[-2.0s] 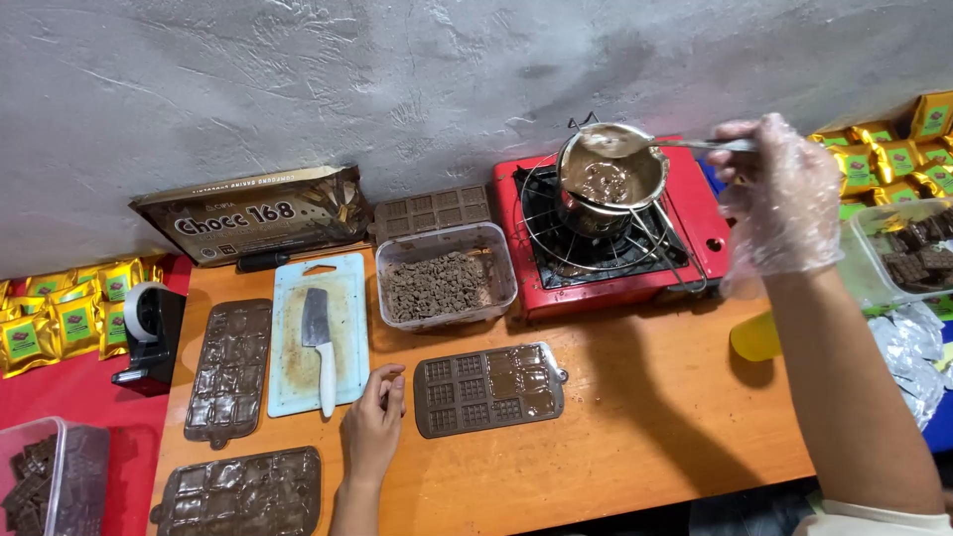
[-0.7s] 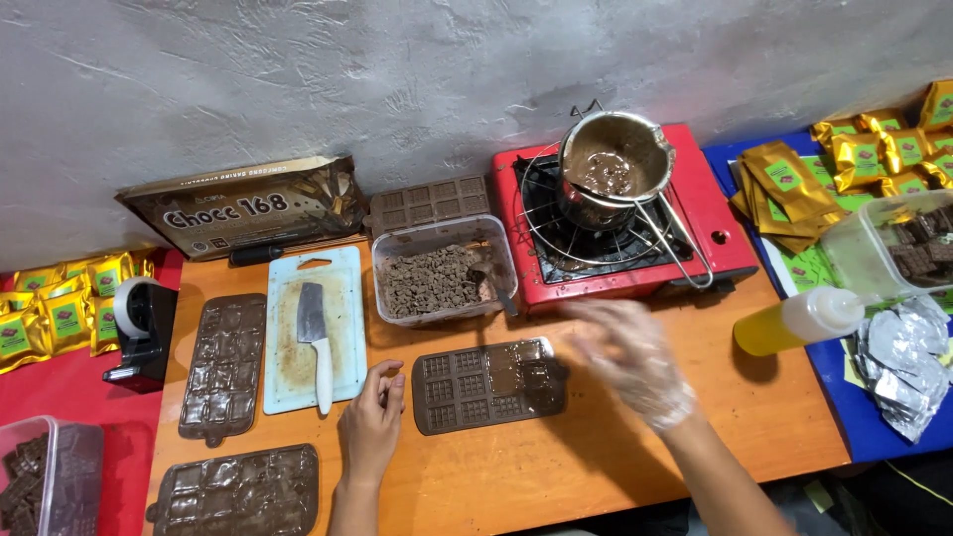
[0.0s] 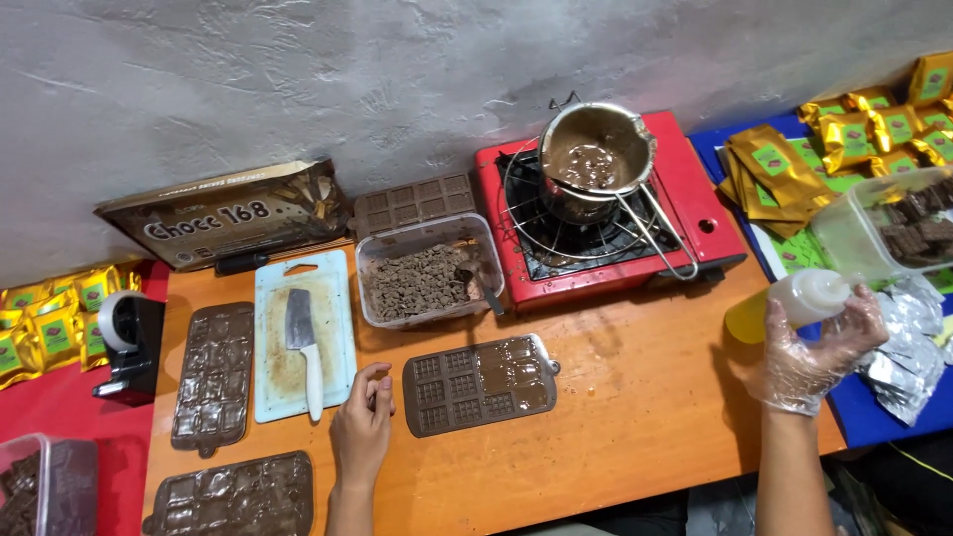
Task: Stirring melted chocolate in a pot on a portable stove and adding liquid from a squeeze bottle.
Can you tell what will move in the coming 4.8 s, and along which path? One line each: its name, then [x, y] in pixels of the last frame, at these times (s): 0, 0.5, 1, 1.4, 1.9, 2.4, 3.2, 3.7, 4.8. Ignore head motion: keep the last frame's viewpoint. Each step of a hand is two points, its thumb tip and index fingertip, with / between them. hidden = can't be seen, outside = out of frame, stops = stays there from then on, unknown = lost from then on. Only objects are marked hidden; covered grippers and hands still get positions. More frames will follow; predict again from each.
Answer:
squeeze bottle of yellow liquid: [786, 307] [779, 309] [781, 309] [783, 311] [784, 309] [785, 308] [756, 100] [750, 84] [744, 88]
left hand: [387, 380]/[387, 371] [386, 382]/[387, 370] [387, 382]/[388, 370] [388, 383]/[388, 370] [388, 383]/[389, 372] [388, 381]/[389, 371] [387, 385]/[371, 363] stops
right hand: [773, 298]/[844, 304] [786, 286]/[849, 279] [782, 288]/[857, 279] [784, 284]/[844, 279] [777, 286]/[869, 262] [761, 295]/[858, 264] [748, 120]/[664, 73] [729, 107]/[637, 90] [698, 112]/outside

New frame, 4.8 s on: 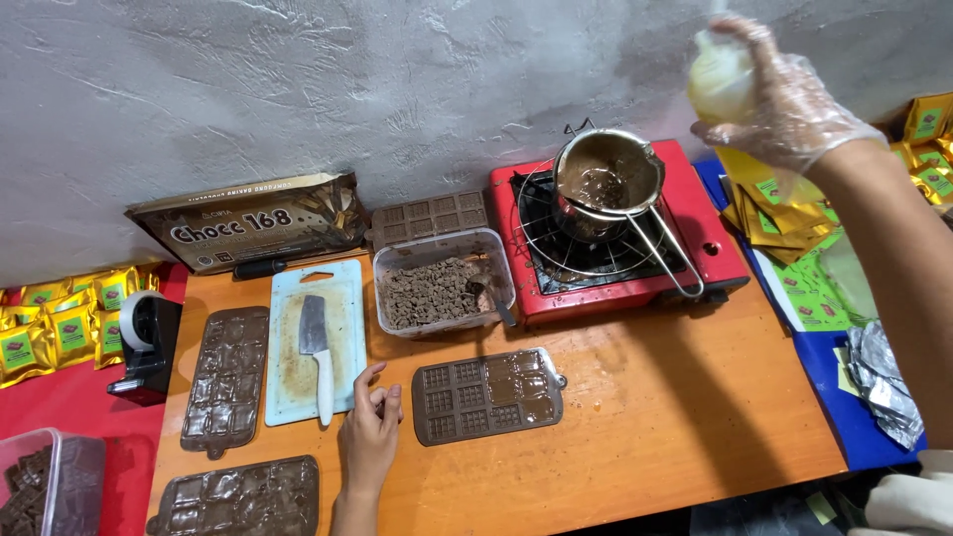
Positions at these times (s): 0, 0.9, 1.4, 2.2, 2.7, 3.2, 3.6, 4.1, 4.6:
metal spoon: [493, 301] [493, 301] [493, 301] [493, 301] [493, 301] [485, 293] [479, 272] [493, 284] [484, 292]
squeeze bottle of yellow liquid: [748, 119] [715, 340] [716, 339] [719, 320] [717, 336] stops
left hand: [396, 390]/[379, 366] [389, 391]/[386, 374] [392, 390]/[390, 380] [402, 393]/[394, 374] [401, 391]/[404, 379] stops
right hand: [704, 140]/[713, 27] [691, 326]/[763, 311] [715, 323]/[806, 310] [709, 300]/[769, 292] [672, 352]/[675, 349] [501, 311]/[487, 298] [503, 295]/[489, 281] [500, 283]/[499, 301] [491, 294]/[489, 308]

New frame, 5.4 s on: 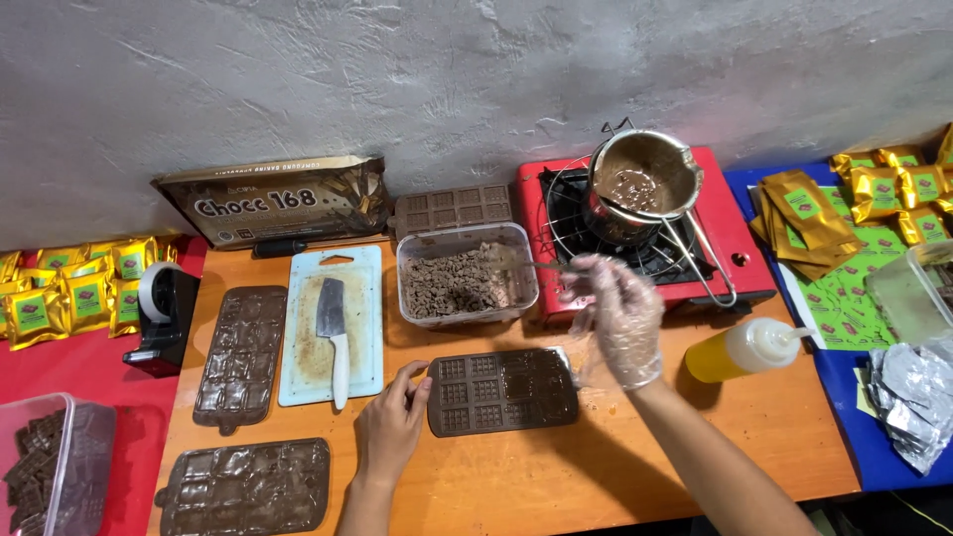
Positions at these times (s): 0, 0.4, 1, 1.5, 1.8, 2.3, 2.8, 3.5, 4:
metal spoon: [530, 264] [703, 138] [670, 182] [685, 180] [684, 160] [680, 159] [670, 179] [673, 173] [671, 186]
right hand: [598, 267]/[575, 266] [841, 132]/[786, 140] [710, 186]/[690, 182] [759, 170]/[716, 177] [740, 150]/[711, 156] [733, 148]/[706, 153] [720, 162]/[695, 169] [732, 147]/[705, 156] [733, 159]/[699, 166]

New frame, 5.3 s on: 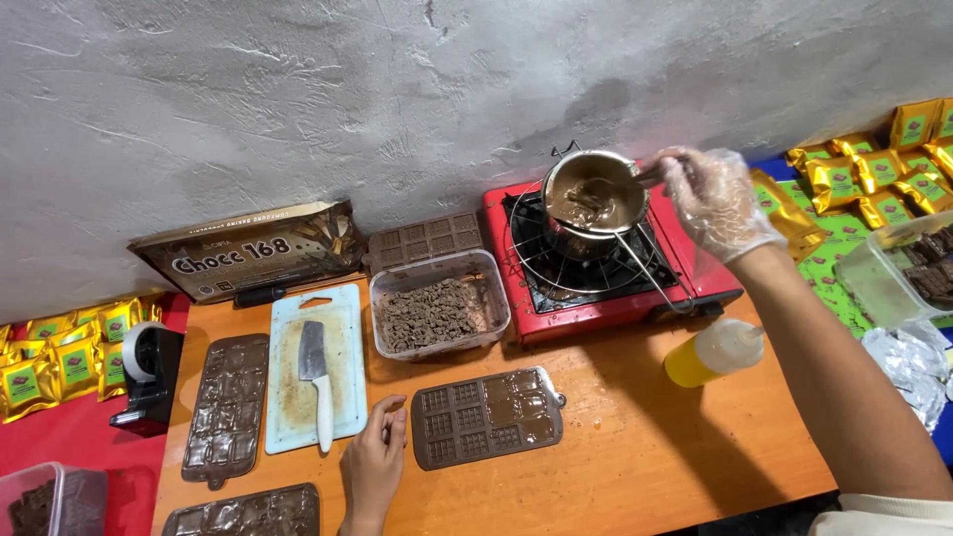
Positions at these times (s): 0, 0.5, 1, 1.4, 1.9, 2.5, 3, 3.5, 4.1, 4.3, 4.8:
metal spoon: [622, 183] [632, 192] [620, 190] [629, 182] [647, 174] [635, 178] [644, 187] [629, 189] [629, 181] stops
right hand: [663, 158]/[643, 169] [672, 161]/[651, 176] [652, 172]/[629, 175] [674, 164]/[653, 168] [686, 152]/[666, 166] [676, 154]/[659, 164] [694, 152]/[672, 171] [682, 160]/[658, 175] [676, 162]/[654, 174] [675, 163]/[654, 169] [668, 157]/[648, 164]

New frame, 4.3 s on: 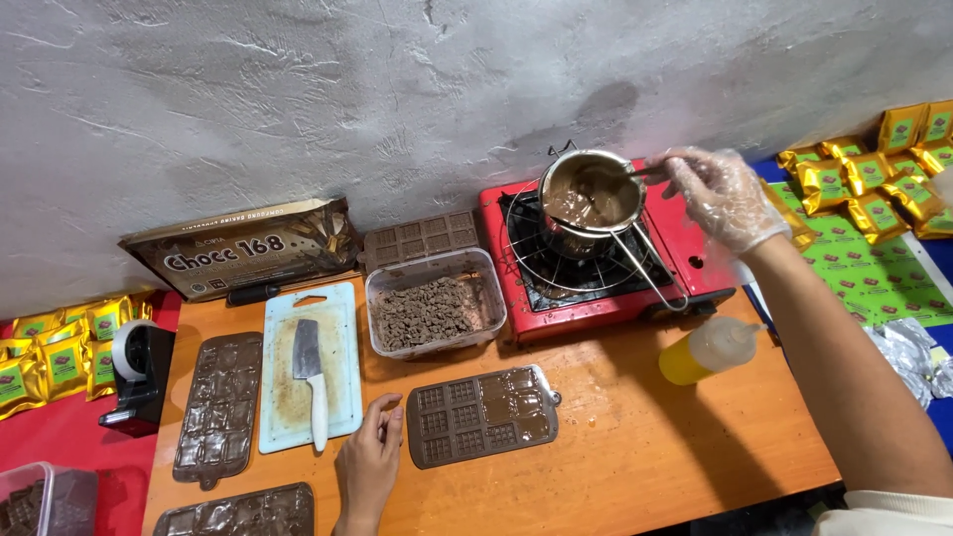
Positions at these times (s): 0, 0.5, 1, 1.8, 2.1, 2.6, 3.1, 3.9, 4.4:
metal spoon: [630, 176] [628, 178] [632, 189] [645, 187] [632, 178] [641, 181] [637, 171] [617, 174] [614, 194]
right hand: [670, 163]/[649, 168] [664, 157]/[643, 164] [676, 157]/[653, 175] [684, 149]/[660, 175] [677, 146]/[654, 160] [681, 148]/[663, 167] [683, 145]/[661, 166] [655, 159]/[637, 166] [657, 166]/[635, 177]

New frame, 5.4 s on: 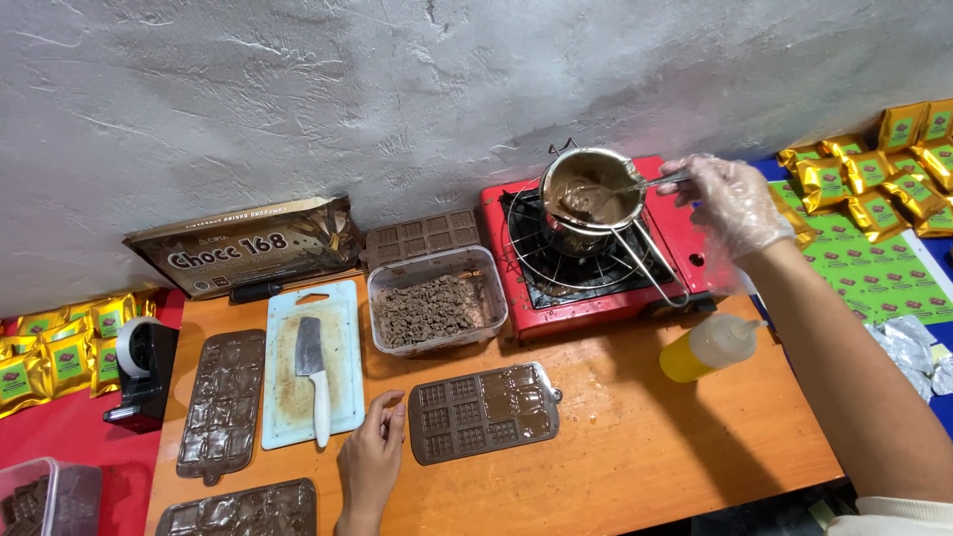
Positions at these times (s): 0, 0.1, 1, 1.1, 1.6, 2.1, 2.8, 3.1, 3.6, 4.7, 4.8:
metal spoon: [631, 188] [637, 182] [640, 161] [636, 164] [619, 183] [618, 190] [615, 188] [610, 191] [614, 189] stops
left hand: [401, 410]/[401, 398] [400, 410]/[401, 398] [400, 409]/[401, 397] [401, 409]/[400, 398] [401, 408]/[401, 397] [402, 409]/[401, 398] [401, 410]/[401, 398] [401, 410]/[401, 398] [400, 411]/[401, 401] [358, 312]/[371, 295] [362, 319]/[369, 301]
right hand: [691, 164]/[663, 172] [701, 154]/[673, 163] [705, 161]/[688, 160] [699, 163]/[680, 164] [661, 180]/[647, 178] [659, 189]/[645, 187] [658, 190]/[642, 189] [653, 192]/[637, 189] [657, 192]/[640, 189] [664, 191]/[648, 190] [671, 185]/[652, 187]

